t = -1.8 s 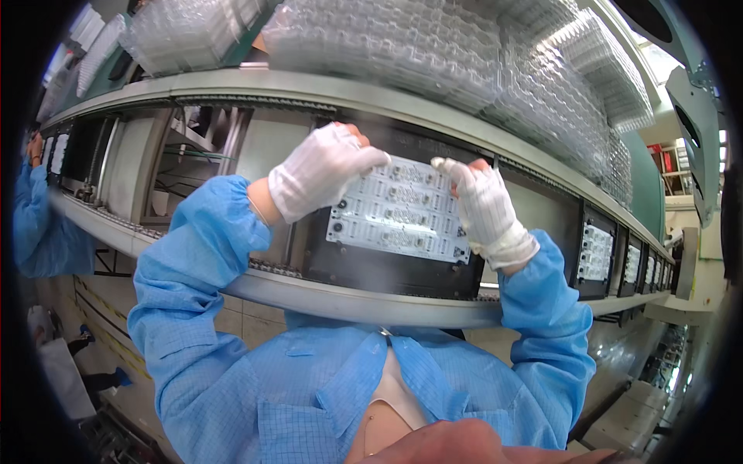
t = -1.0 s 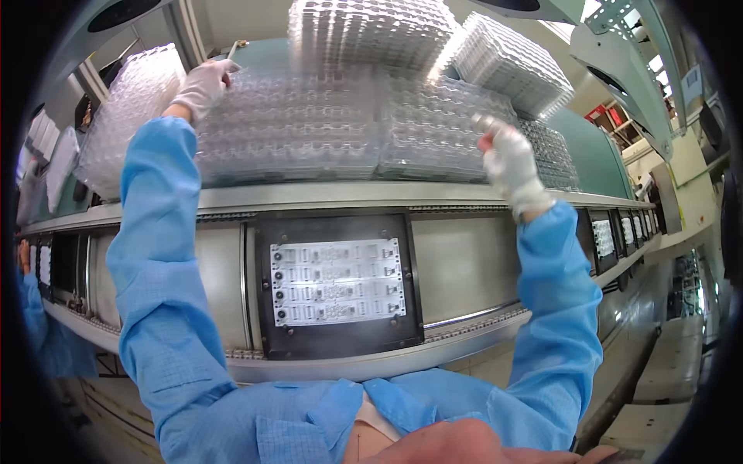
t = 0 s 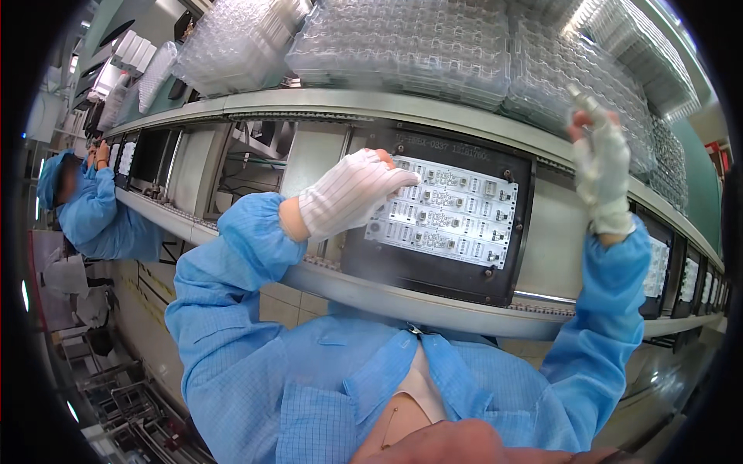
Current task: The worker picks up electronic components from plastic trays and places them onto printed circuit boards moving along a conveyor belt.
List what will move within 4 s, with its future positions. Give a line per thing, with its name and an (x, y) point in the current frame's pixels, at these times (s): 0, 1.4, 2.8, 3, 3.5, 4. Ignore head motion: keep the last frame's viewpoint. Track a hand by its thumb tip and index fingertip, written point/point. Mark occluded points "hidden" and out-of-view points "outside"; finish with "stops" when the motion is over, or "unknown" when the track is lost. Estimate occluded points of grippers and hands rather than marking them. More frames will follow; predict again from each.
small white connector: (576, 119) (484, 193) (543, 196) stops
small gray connector: hidden (402, 173) (467, 174) stops
left hand: (392, 192)/(416, 179) (397, 193)/(414, 177) outside outside (409, 155)/(437, 141) (438, 220)/(457, 208)
right hand: (582, 131)/(583, 92) (504, 216)/(485, 179) (623, 117)/(618, 91) (631, 83)/(628, 58) (625, 82)/(624, 59) (562, 195)/(570, 155)

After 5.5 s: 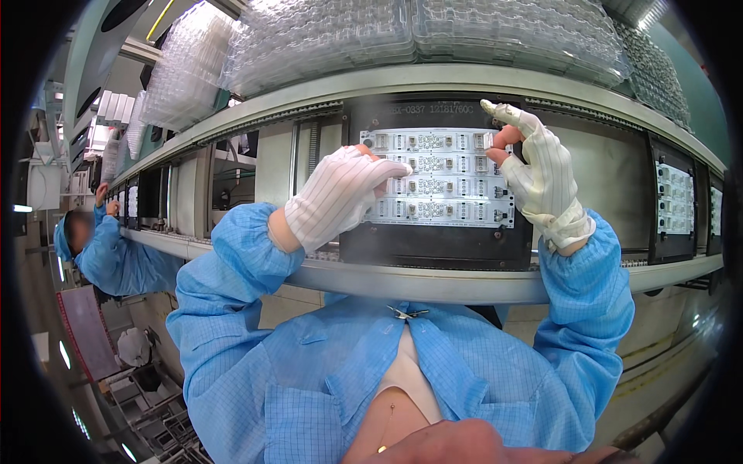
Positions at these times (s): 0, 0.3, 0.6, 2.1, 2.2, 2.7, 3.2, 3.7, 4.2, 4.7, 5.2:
small white connector: (489, 140) (479, 154) (466, 166) (419, 175) stops
small white connector: hidden hidden hidden hidden hidden hidden hidden (561, 174) (477, 170) (475, 168) (474, 176)
small gray connector: hidden (377, 162) (380, 165) (401, 179) stops
left hand: (377, 189)/(401, 169) (379, 190)/(405, 175) (373, 188)/(388, 163) outside outside (287, 88)/(297, 65) (355, 221)/(371, 202) (394, 221)/(414, 203) (326, 226)/(337, 209) (321, 222)/(336, 206) (326, 216)/(344, 200)
right hand: (501, 152)/(494, 103) (499, 168)/(487, 114) (494, 195)/(466, 158) (479, 66)/(457, 46) (449, 12)/outside outside (399, 6)/outside (567, 160)/(561, 141) (490, 156)/(480, 136) (491, 163)/(481, 137) (483, 167)/(481, 141)

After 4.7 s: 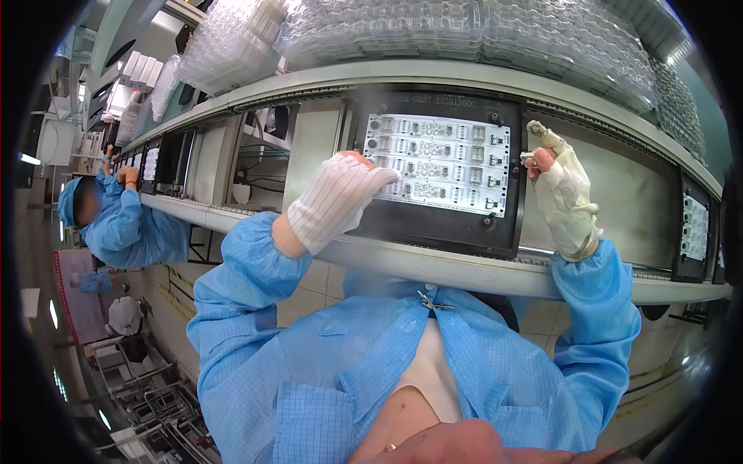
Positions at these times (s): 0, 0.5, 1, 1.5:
small white connector: (527, 157) (526, 164) (530, 163) (484, 189)
left hand: (372, 191)/(392, 175) (379, 186)/(402, 170) (386, 191)/(407, 181) (381, 138)/(389, 124)
right hand: (544, 151)/(532, 131) (537, 155)/(532, 135) (534, 167)/(536, 142) (496, 209)/(476, 179)

